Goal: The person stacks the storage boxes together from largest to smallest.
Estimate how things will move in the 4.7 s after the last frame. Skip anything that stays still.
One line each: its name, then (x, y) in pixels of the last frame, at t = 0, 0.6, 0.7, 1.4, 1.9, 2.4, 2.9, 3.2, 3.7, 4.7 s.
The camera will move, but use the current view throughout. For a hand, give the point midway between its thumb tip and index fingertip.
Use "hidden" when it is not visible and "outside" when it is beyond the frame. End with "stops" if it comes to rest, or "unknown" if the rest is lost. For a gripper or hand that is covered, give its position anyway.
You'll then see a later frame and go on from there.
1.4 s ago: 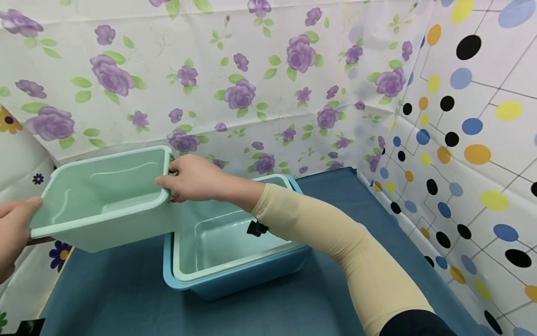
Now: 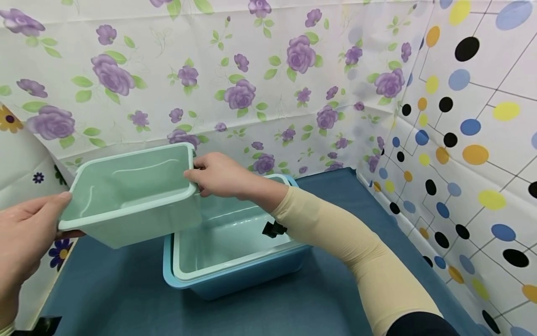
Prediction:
small mint green storage box: (133, 194) (145, 190) (149, 190) (163, 189) (172, 189) (180, 189) (187, 189) (192, 189) (201, 189) (212, 189)
left hand: (74, 192) (91, 190) (94, 191) (111, 190) (119, 189) (127, 189) (134, 188) (138, 188) (147, 187) (158, 187)
right hand: (190, 180) (206, 173) (209, 173) (220, 173) (231, 171) (233, 173) (245, 172) (243, 173) (248, 168) (257, 163)

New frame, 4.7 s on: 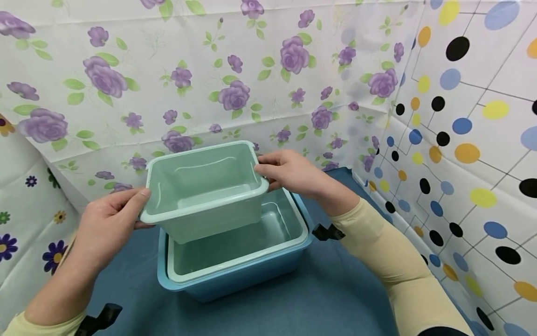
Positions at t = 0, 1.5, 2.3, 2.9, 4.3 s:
small mint green storage box: (206, 190) (219, 196) (223, 202) (226, 203) (227, 206)
left hand: (151, 189) (168, 194) (173, 200) (176, 202) (178, 206)
right hand: (251, 164) (263, 172) (265, 176) (266, 178) (267, 182)

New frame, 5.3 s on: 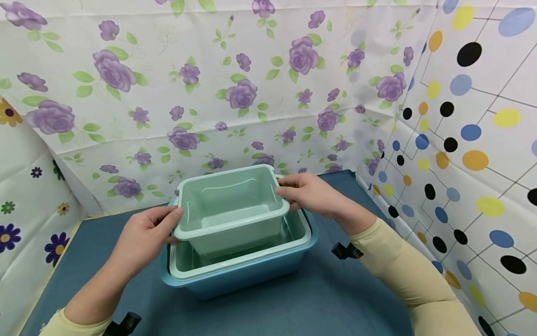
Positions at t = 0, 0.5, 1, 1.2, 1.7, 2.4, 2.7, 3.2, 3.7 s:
small mint green storage box: (232, 209) (234, 211) (234, 213) (234, 213) (236, 216) stops
left hand: (183, 207) (186, 209) (189, 212) (189, 215) (191, 220) (193, 222) (192, 227) stops
right hand: (272, 187) (274, 189) (272, 192) (271, 195) (275, 203) (275, 206) (277, 207) (279, 206) (277, 210)

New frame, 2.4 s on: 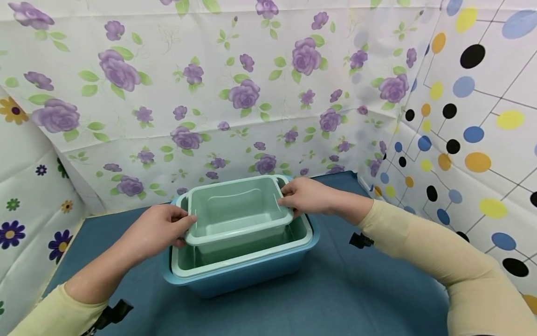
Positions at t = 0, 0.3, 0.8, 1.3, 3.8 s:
left hand: (195, 221) (194, 226) (193, 229) stops

